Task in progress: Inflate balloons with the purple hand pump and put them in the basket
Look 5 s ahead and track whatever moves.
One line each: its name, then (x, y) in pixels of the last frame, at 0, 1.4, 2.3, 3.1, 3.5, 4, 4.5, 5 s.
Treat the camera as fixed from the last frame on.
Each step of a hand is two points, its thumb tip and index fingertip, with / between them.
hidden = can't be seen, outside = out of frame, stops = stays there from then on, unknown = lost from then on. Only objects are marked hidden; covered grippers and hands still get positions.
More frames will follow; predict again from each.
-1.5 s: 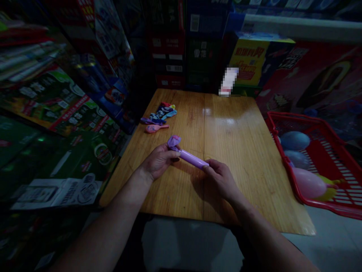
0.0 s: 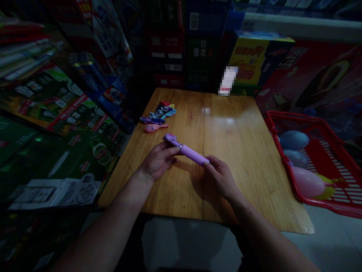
purple hand pump: (194, 156) (195, 153) (196, 141) (187, 139) (198, 146) (198, 147) (186, 139) (199, 147)
purple balloon: (171, 140) (172, 139) (165, 138) (151, 132) (161, 135) (160, 137) (145, 135) (160, 137)
left hand: (180, 148)/(177, 143) (181, 143)/(185, 139) (180, 135)/(184, 132) (174, 133)/(180, 132) (183, 138)/(188, 136) (182, 138)/(186, 137) (171, 133)/(178, 131) (182, 138)/(189, 137)
right hand: (204, 161)/(200, 164) (203, 160)/(200, 158) (227, 147)/(230, 145) (224, 148)/(227, 146) (216, 151)/(216, 147) (218, 151)/(219, 149) (225, 148)/(227, 147) (219, 151)/(221, 148)

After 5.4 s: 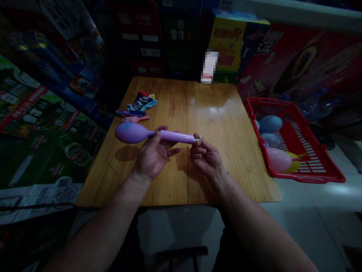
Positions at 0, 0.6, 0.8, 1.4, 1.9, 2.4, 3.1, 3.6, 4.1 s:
purple hand pump: (177, 137) (162, 130) (175, 137) (175, 138) (161, 130) (170, 135) (172, 136) (173, 137) (166, 136)
purple balloon: (130, 133) (112, 126) (131, 131) (131, 134) (114, 126) (126, 128) (128, 129) (129, 130) (119, 133)
left hand: (156, 129)/(163, 126) (141, 124)/(152, 122) (156, 130)/(164, 129) (155, 130)/(163, 128) (144, 125)/(154, 124) (149, 126)/(158, 126) (150, 127)/(160, 126) (155, 130)/(164, 129) (143, 127)/(155, 125)
right hand: (199, 139)/(200, 135) (202, 137)/(204, 133) (194, 140)/(195, 137) (197, 139)/(197, 136) (204, 137)/(206, 134) (200, 138)/(201, 136) (198, 139)/(199, 137) (193, 140)/(193, 138) (200, 139)/(201, 137)

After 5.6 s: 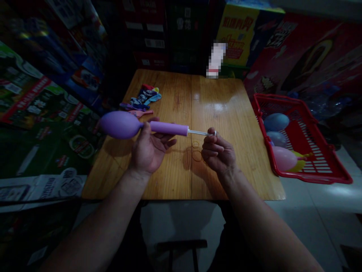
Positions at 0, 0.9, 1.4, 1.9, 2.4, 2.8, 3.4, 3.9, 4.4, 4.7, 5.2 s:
purple hand pump: (169, 128) (179, 134) (166, 127) (180, 133) (178, 133) (174, 130) (179, 133) (179, 134) (166, 127) (177, 133) (164, 126)
purple balloon: (119, 125) (136, 126) (115, 120) (133, 124) (133, 125) (126, 122) (133, 124) (130, 123) (113, 117) (128, 124) (111, 119)
left hand: (147, 120)/(160, 118) (160, 125)/(169, 124) (146, 119)/(158, 119) (160, 123)/(169, 123) (160, 125)/(169, 125) (152, 121)/(163, 120) (159, 124)/(170, 123) (157, 124)/(167, 124) (147, 119)/(159, 116) (158, 123)/(168, 123) (144, 117)/(157, 115)
right hand: (210, 134)/(212, 130) (200, 137)/(201, 136) (209, 135)/(210, 133) (201, 136)/(202, 134) (199, 138)/(200, 135) (206, 135)/(208, 133) (200, 137)/(200, 134) (201, 136)/(202, 136) (207, 134)/(209, 133) (198, 137)/(199, 136) (207, 133)/(208, 133)

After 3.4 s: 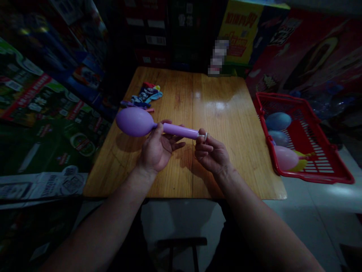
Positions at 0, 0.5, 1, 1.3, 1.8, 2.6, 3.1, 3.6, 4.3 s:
purple hand pump: (181, 131) (180, 132) (168, 125) (179, 131) (165, 124) (171, 128) (170, 126) (178, 132) (178, 131)
purple balloon: (135, 122) (132, 120) (114, 114) (129, 121) (112, 116) (120, 120) (118, 113) (130, 117) (126, 117)
left hand: (161, 122)/(171, 121) (159, 122)/(169, 121) (149, 116)/(161, 113) (160, 121)/(170, 120) (146, 114)/(159, 112) (149, 118)/(162, 117) (148, 115)/(161, 114) (158, 120)/(169, 121) (158, 120)/(170, 121)
right hand: (201, 135)/(202, 132) (203, 135)/(203, 134) (209, 133)/(211, 131) (200, 135)/(201, 134) (209, 131)/(210, 132) (207, 134)/(208, 134) (208, 133)/(210, 132) (200, 136)/(200, 136) (200, 136)/(200, 135)

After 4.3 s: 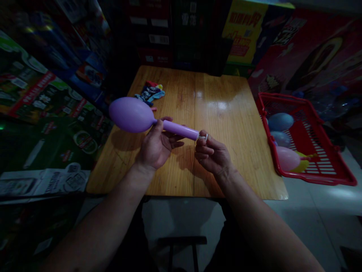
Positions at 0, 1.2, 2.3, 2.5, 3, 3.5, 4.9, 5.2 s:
purple hand pump: (180, 130) (182, 133) (177, 128) (172, 125) (182, 130) stops
purple balloon: (131, 115) (135, 120) (128, 114) (117, 117) (135, 113) (131, 116) stops
left hand: (162, 119)/(173, 120) (160, 120)/(172, 120) (154, 115)/(166, 116) (150, 114)/(164, 113) (160, 117)/(171, 118) (161, 120)/(172, 121) (159, 121)/(170, 121) (158, 118)/(169, 118)
right hand: (202, 135)/(203, 134) (203, 136)/(204, 136) (207, 134)/(208, 133) (211, 133)/(213, 131) (207, 134)/(208, 133) (201, 137)/(201, 137) (202, 136)/(202, 136) (203, 134)/(203, 134)

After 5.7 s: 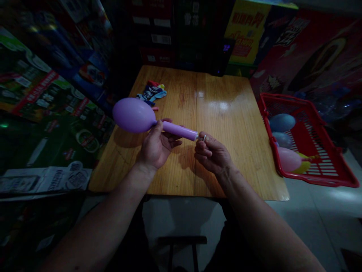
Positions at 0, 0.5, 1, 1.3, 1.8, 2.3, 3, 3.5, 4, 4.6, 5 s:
purple hand pump: (179, 131) (181, 131) (167, 123) (180, 131) (181, 131) (181, 132) (181, 131) (179, 131) (180, 132) (181, 131) (176, 129)
purple balloon: (134, 115) (131, 117) (109, 113) (127, 116) (131, 115) (133, 120) (130, 111) (135, 115) (127, 121) (137, 115) (117, 121)
left hand: (162, 121)/(172, 123) (158, 117)/(169, 117) (148, 115)/(162, 115) (162, 120)/(171, 121) (164, 120)/(174, 122) (163, 121)/(173, 122) (161, 119)/(172, 121) (161, 120)/(172, 122) (163, 121)/(172, 122) (163, 121)/(174, 123) (154, 118)/(166, 119)
right hand: (200, 137)/(200, 137) (207, 135)/(208, 133) (211, 132)/(213, 133) (201, 136)/(202, 135) (202, 137)/(203, 136) (203, 137)/(203, 136) (203, 136)/(204, 135) (200, 137)/(200, 136) (202, 135)/(203, 135) (201, 137)/(201, 135) (210, 133)/(212, 133)

